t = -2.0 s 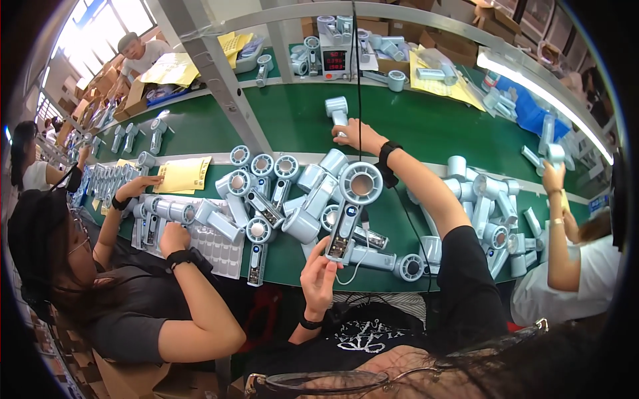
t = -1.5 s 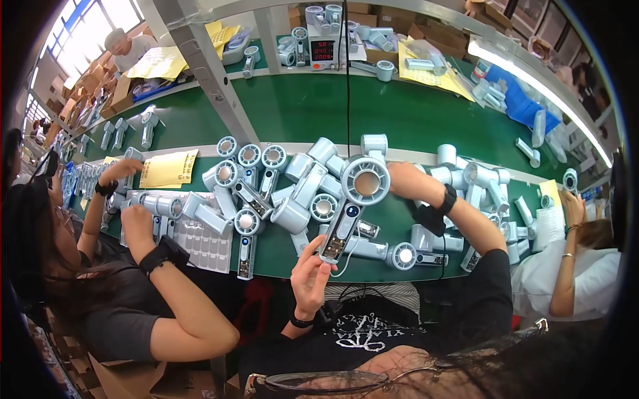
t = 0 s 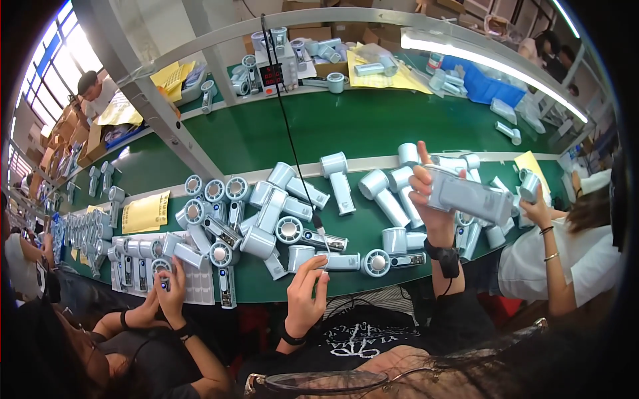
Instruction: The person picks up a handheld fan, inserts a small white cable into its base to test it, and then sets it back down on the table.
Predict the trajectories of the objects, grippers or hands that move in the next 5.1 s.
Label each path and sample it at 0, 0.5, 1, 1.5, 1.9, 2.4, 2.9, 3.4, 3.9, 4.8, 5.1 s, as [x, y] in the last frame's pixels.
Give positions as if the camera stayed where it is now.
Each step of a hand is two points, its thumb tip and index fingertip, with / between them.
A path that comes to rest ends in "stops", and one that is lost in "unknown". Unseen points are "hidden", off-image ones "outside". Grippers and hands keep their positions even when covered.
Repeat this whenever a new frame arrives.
light blue handheld fan: [461, 197] [361, 115] [483, 132] stops
light blue handheld fan: [337, 181] [337, 181] [337, 181] [349, 162] [373, 213] [380, 211] [385, 213] [388, 222] [392, 242] [524, 242] [546, 250]
small white cable: [326, 242] [328, 250] [324, 253] [327, 256] [332, 247] [339, 246] [339, 243] [341, 241] [338, 244] [329, 258] [337, 247]
left hand: [325, 274]/[324, 275] [314, 268]/[315, 268] [313, 277]/[315, 277] [325, 287]/[326, 286] [363, 270]/[364, 269] [360, 263]/[360, 265] [357, 263]/[358, 266] [356, 269]/[355, 270] [348, 279]/[343, 283] [299, 270]/[309, 275] [314, 268]/[317, 272]
right hand: [465, 170]/[419, 141] [372, 103]/[375, 108] [334, 185]/[354, 175] [350, 189]/[355, 164] [373, 237]/[358, 207] [366, 237]/[365, 206] [361, 243]/[369, 204] [373, 254]/[374, 210] [392, 252]/[407, 199] [524, 258]/[516, 206] [552, 279]/[556, 214]

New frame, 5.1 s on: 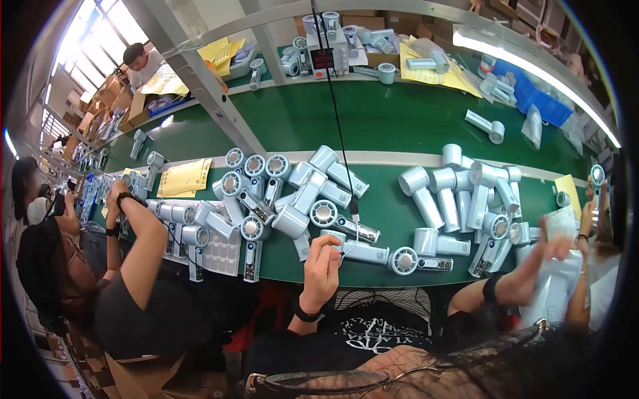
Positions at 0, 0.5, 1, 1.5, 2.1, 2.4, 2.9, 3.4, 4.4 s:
light blue handheld fan: [554, 269] [454, 150] [388, 116] [516, 149] stops
light blue handheld fan: [420, 196] [420, 196] [420, 196] [415, 194] [450, 217] [426, 213] [425, 211] [418, 215] [413, 222]
small white cable: [355, 235] [351, 243] [348, 240] [352, 240] [364, 246] [363, 238] [361, 233] stops
left hand: [330, 253]/[333, 258] [333, 260]/[336, 267] [321, 254]/[324, 261] [336, 264]/[339, 271] [384, 275]/[388, 279] [391, 265]/[394, 273] [380, 255]/[386, 263] [385, 265]/[386, 272] [377, 267]/[377, 270]
right hand: [559, 304]/[573, 233] [465, 147]/[483, 116] [400, 120]/[420, 111] [412, 203]/[427, 185] [431, 229]/[425, 193] [415, 231]/[406, 199] [401, 234]/[410, 205] [396, 241]/[402, 213] [391, 252]/[393, 214]

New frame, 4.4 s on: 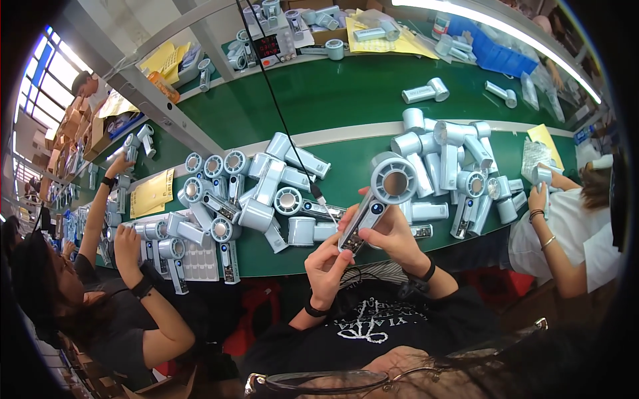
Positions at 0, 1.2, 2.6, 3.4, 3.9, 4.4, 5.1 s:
light blue handheld fan: [379, 200] [520, 235] [459, 87] stops
light blue handheld fan: [298, 155] [298, 155] [298, 155] [384, 160] [379, 175] [370, 175] [377, 169]
small white cable: [332, 218] [316, 235] [309, 248] [329, 236] [331, 221] [327, 214] [328, 201]
left hand: [350, 253]/[351, 256] [292, 259]/[299, 266] [284, 261]/[290, 264] [356, 257]/[364, 257] [370, 245]/[369, 240] [354, 232]/[353, 231] [353, 219]/[354, 220]
right hand: [360, 237]/[357, 194] [568, 246]/[575, 206] [301, 155]/[306, 134] [375, 198]/[368, 173] [384, 201]/[363, 186] [356, 201]/[350, 185] [356, 194]/[364, 163]

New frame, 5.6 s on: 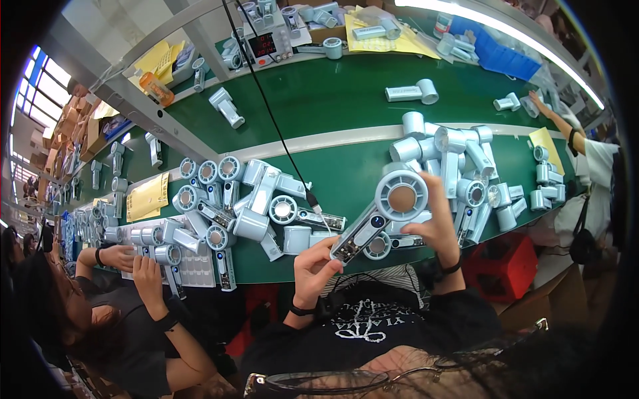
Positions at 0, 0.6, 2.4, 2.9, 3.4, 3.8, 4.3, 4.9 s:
light blue handheld fan: [382, 214] [467, 194] [415, 107] stops
light blue handheld fan: [227, 107] [227, 107] [266, 89] [304, 113] [395, 176] [383, 175] [385, 175] [379, 176]
small white cable: [326, 224] [363, 204] [282, 212] [287, 218] [346, 214] [342, 212] [343, 210] [332, 199]
left hand: [341, 262]/[342, 266] [392, 226]/[389, 234] [240, 243]/[250, 255] [281, 257]/[291, 257] [383, 250]/[383, 246] [376, 238]/[375, 237] [362, 239]/[362, 242] [350, 238]/[350, 239]
right hand: [389, 235]/[407, 179] [444, 225]/[467, 176] [272, 97]/[284, 77] [332, 138]/[329, 111] [402, 208]/[376, 185] [393, 196]/[365, 186] [382, 203]/[365, 186] [359, 218]/[366, 184]

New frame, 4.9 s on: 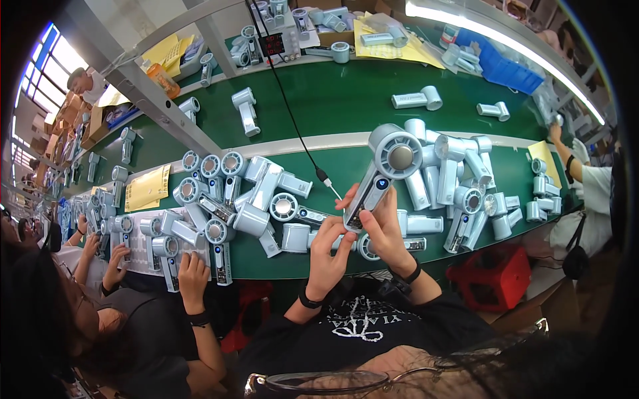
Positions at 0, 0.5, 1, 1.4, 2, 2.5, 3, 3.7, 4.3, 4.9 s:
light blue handheld fan: [383, 174] [380, 211] [383, 220] [386, 221] [519, 260] [514, 173] [338, 67] [409, 104] stops
light blue handheld fan: [246, 111] [246, 111] [246, 111] [246, 111] [246, 111] [246, 111] [246, 111] [217, 87] [342, 226] [365, 217]
small white cable: [336, 194] [341, 203] [341, 203] [341, 198] [336, 205] [339, 199] [297, 221] [236, 246] [288, 262] [294, 263]
left hand: [352, 232]/[352, 234] [334, 254]/[336, 260] [326, 246]/[336, 251] [323, 237]/[339, 233] [301, 228]/[304, 237] [325, 228]/[324, 230] [234, 263]/[249, 257] [205, 282]/[217, 270] [350, 247]/[349, 247] [353, 244]/[350, 241]
right hand: [363, 211]/[371, 179] [384, 235]/[397, 178] [385, 238]/[401, 182] [385, 239]/[407, 185] [551, 259]/[566, 193] [517, 164]/[479, 122] [401, 72]/[410, 80] [319, 108]/[329, 87] [367, 194]/[354, 187] [372, 195]/[360, 190]

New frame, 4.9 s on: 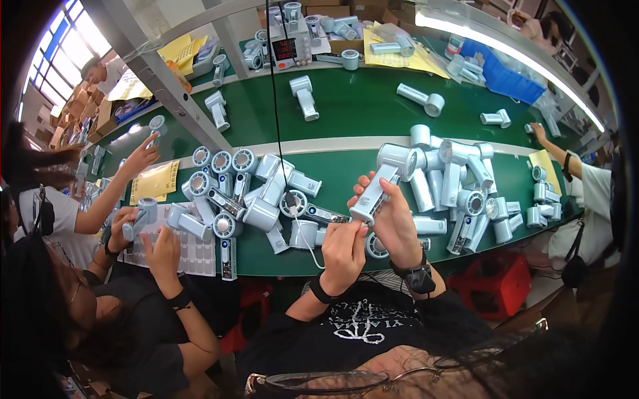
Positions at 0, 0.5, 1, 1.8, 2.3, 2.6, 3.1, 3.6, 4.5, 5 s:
light blue handheld fan: [383, 182] [376, 167] [275, 160] [314, 187] [365, 210] [375, 237] [532, 230] [408, 103] [380, 101] [380, 101]
light blue handheld fan: [305, 98] [305, 98] [323, 87] [332, 171] stops
light blue handheld fan: [217, 110] [217, 110] [217, 110] [217, 110] [217, 110] [217, 110] [217, 110] [217, 110] [286, 96] [357, 171]
small white cable: [308, 245] [297, 243] [290, 232] [280, 216] [290, 224] [290, 214] [288, 207] [278, 210] [270, 206] [287, 238]
left hand: [364, 227]/[362, 224] [345, 226]/[344, 222] [276, 225]/[287, 226] [285, 242]/[294, 250] [312, 244]/[322, 255] [311, 249]/[316, 249] [294, 230]/[296, 236] [289, 231]/[291, 236] [278, 228]/[282, 234] [347, 227]/[343, 223]
right hand: [383, 180]/[371, 177] [360, 185]/[359, 166] [322, 113]/[320, 98] [350, 194]/[341, 149] [378, 230]/[381, 168] [406, 253]/[421, 217] [514, 199]/[543, 174] [426, 114]/[443, 76] [310, 109]/[310, 92] [354, 174]/[349, 164]

